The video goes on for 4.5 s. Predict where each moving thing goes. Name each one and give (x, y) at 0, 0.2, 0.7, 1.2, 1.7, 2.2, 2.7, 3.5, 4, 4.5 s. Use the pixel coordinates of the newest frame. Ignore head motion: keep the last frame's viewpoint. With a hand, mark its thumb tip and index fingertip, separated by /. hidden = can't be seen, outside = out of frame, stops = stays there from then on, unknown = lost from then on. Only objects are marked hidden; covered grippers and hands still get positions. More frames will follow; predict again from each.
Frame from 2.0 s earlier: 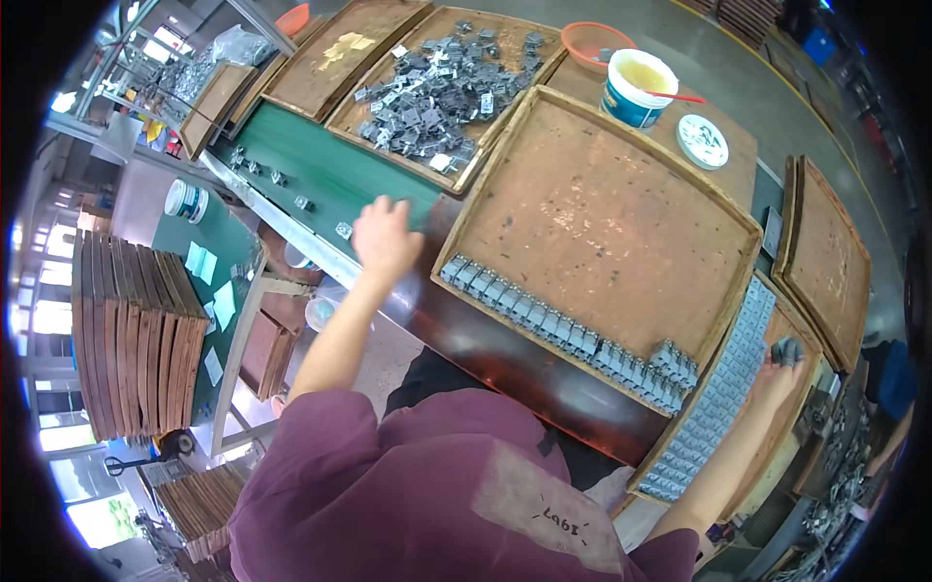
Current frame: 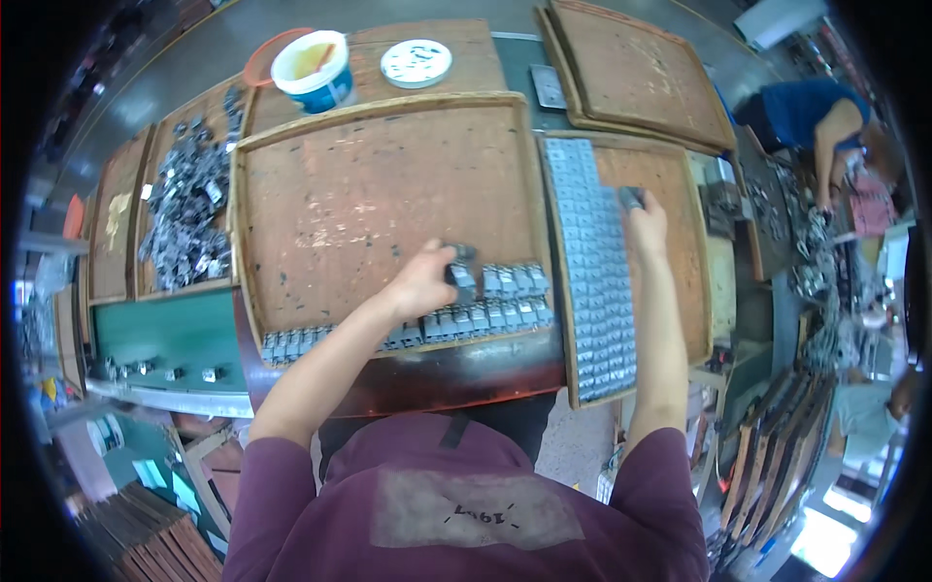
metal mechanism body: (460, 274) (466, 275) (480, 278) stops
metal mechanism body: hidden hidden hidden hidden (209, 243) (399, 351) (459, 342) (490, 317) (456, 271) (473, 276)
grey metal cover: hidden hidden (650, 189) (604, 229) (565, 281) (442, 355) (484, 343) (499, 330) (465, 286) (474, 289)
left hand: (461, 294)/(473, 259) (482, 297)/(489, 271) (223, 244)/(225, 221) (233, 262)/(244, 244) (223, 252)/(224, 230) (399, 362)/(406, 324) (459, 359)/(473, 318) (494, 341)/(497, 278) (460, 295)/(470, 250) (455, 294)/(461, 260)
right hand: (616, 200)/(615, 197) (626, 193)/(624, 190) (652, 181)/(652, 176) (613, 224)/(605, 206) (559, 273)/(561, 253) (443, 366)/(460, 334) (502, 358)/(501, 334) (491, 343)/(511, 312) (593, 230)/(595, 226) (636, 195)/(635, 195)

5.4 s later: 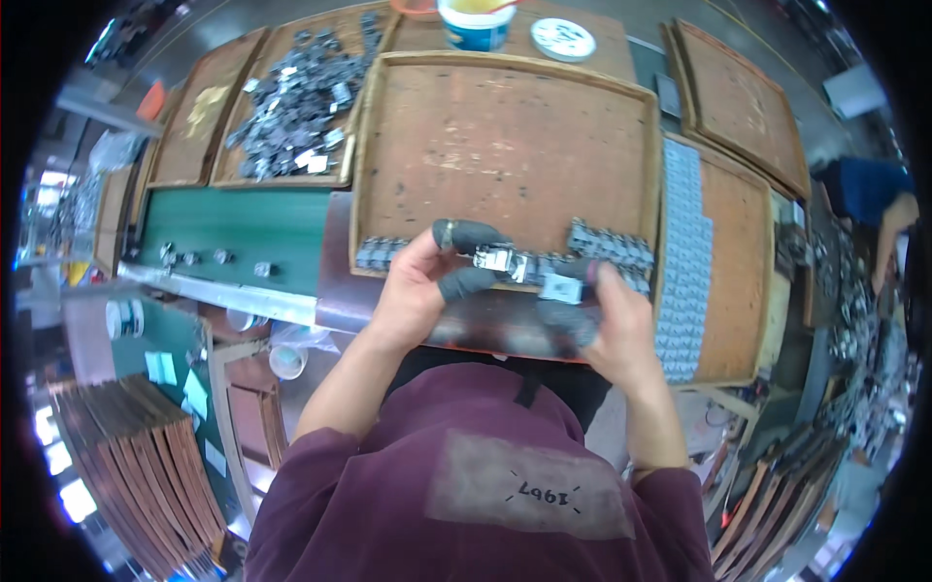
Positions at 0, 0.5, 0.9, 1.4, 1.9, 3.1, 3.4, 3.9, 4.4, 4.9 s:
metal mechanism body: (497, 259) (570, 282) (578, 274) (566, 251) (557, 235) (567, 234) (567, 234) (567, 234) hidden hidden
grey metal cover: (561, 288) (589, 288) (590, 286) (572, 260) (559, 243) (565, 245) (565, 245) (565, 245) hidden hidden
metal mechanism body: hidden hidden hidden hidden hidden (328, 110) (437, 188) (554, 276) (571, 276) (563, 256)
grey metal cover: hidden hidden hidden hidden hidden (688, 243) (641, 235) (581, 291) (580, 288) (567, 268)
left hand: (485, 275)/(484, 231) (563, 304)/(575, 265) (575, 308)/(585, 246) (572, 304)/(590, 254) (547, 260)/(563, 227) (328, 115)/(329, 99) (410, 177)/(426, 155) (544, 297)/(558, 260) (570, 310)/(578, 237) (577, 301)/(598, 255)
right hand: (564, 300)/(578, 267) (600, 312)/(608, 284) (587, 305)/(602, 280) (581, 299)/(588, 278) (712, 226)/(712, 230) (688, 232)/(689, 221) (635, 246)/(643, 220) (581, 308)/(599, 278) (584, 301)/(597, 275) (602, 300)/(609, 283)

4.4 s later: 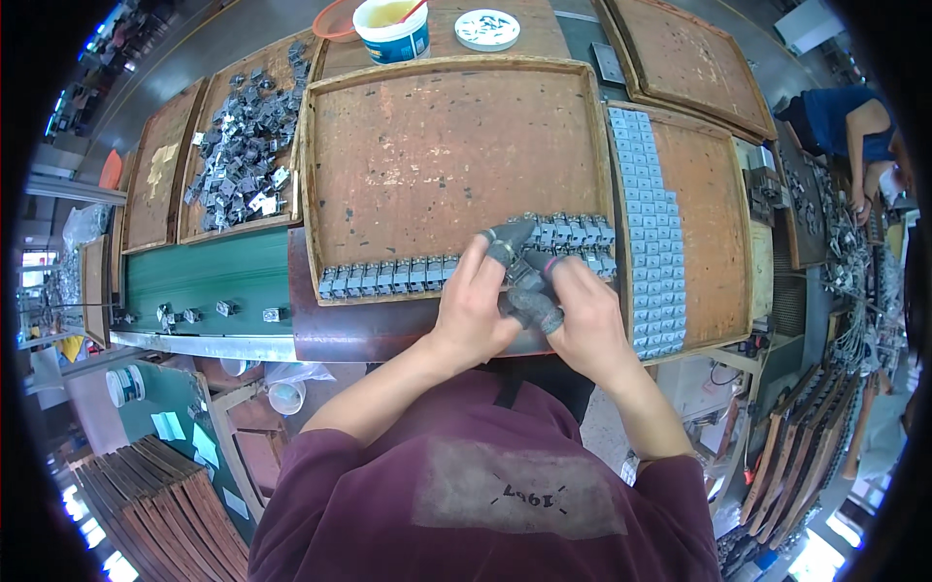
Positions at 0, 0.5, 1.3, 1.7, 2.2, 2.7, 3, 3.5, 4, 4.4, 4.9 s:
metal mechanism body: (518, 271) (510, 251) (498, 227) (498, 227) (498, 227) (498, 227) (498, 227) (498, 227) (498, 227) hidden hidden
grey metal cover: (532, 281) (517, 262) (498, 239) (498, 239) (498, 239) (498, 239) (498, 239) (498, 239) (498, 239) hidden hidden
metal mechanism body: (272, 314) (272, 314) (272, 314) (324, 305) (439, 284) (512, 294) (517, 273) (491, 241) (474, 222) (483, 228) (483, 228)
grey metal cover: hidden hidden hidden (680, 194) (511, 289) (534, 298) (530, 284) (497, 253) (475, 233) (483, 241) (483, 241)
left hand: (527, 305)/(517, 230) (535, 294)/(546, 243) (371, 239)/(366, 212) (281, 310)/(271, 296) (449, 309)/(443, 253) (505, 318)/(520, 271) (525, 305)/(521, 241) (552, 322)/(563, 260) (464, 247)/(481, 217) (373, 186)/(370, 157) (254, 194)/(260, 178)
right hand: (539, 293)/(546, 265) (562, 287)/(568, 267) (689, 195)/(687, 194) (690, 191)/(682, 175) (515, 299)/(523, 255) (548, 309)/(556, 283) (543, 300)/(552, 279) (532, 319)/(552, 296) (666, 205)/(673, 203) (678, 210)/(677, 208) (710, 197)/(710, 196)

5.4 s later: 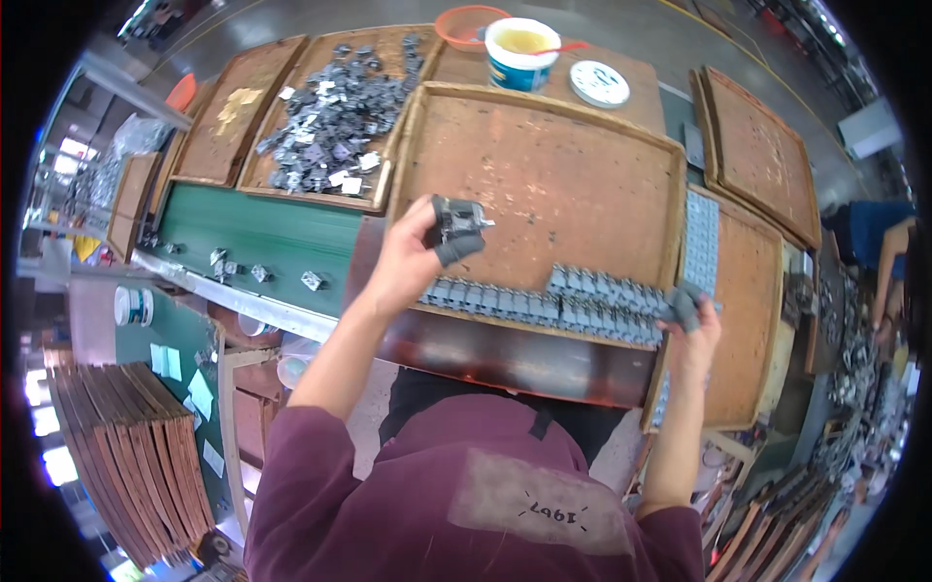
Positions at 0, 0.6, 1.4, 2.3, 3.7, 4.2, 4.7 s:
metal mechanism body: (462, 218) (575, 340) hidden (550, 270) stops
grey metal cover: (680, 307) (597, 350) hidden (547, 280) stops
metal mechanism body: (312, 281) (312, 281) (312, 281) (312, 281) (591, 329) (545, 292) (513, 267)
grey metal cover: hidden hidden hidden (743, 313) (597, 333) (548, 304) (508, 281)
left hand: (475, 243)/(471, 211) (544, 350)/(584, 317) (600, 370)/(621, 314) (479, 268)/(489, 246) (568, 351)/(594, 308) (595, 373)/(613, 318) (491, 274)/(509, 253)
right hand: (681, 299)/(680, 283) (598, 366)/(622, 340) (585, 364)/(601, 344) (735, 301)/(736, 300) (602, 351)/(611, 329) (576, 371)/(596, 343) (714, 312)/(719, 311)

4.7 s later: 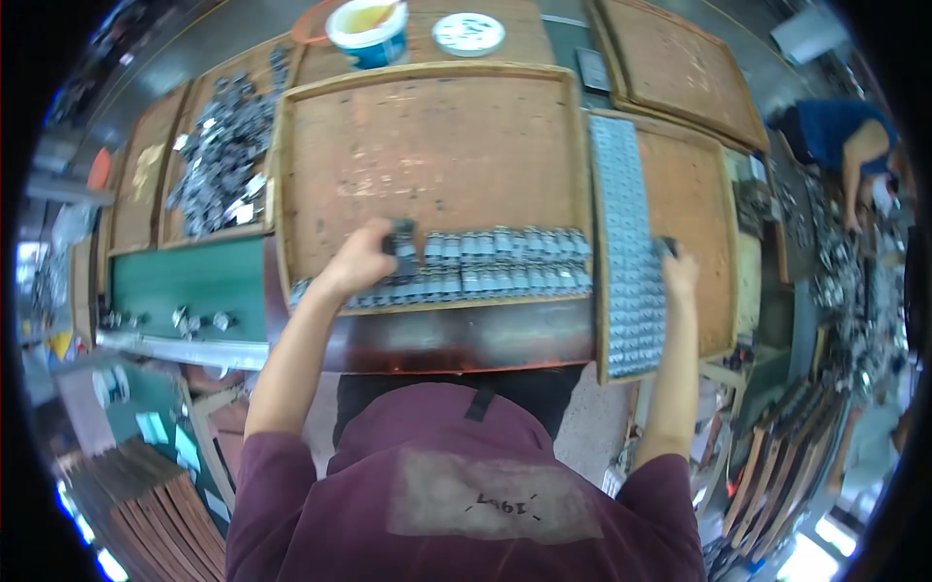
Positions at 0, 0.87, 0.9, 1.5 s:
metal mechanism body: (405, 250) (423, 243) stops
grey metal cover: (408, 265) (426, 254) stops
metal mechanism body: (223, 320) (227, 308) (225, 301) (400, 334)
grey metal cover: hidden (644, 246) (636, 247) (463, 322)
left hand: (393, 262)/(408, 235) (237, 313)/(231, 304) (243, 308)/(237, 294) (427, 340)/(432, 293)
right hand: (662, 240)/(668, 237) (649, 242)/(649, 222) (637, 243)/(637, 222) (467, 336)/(478, 308)

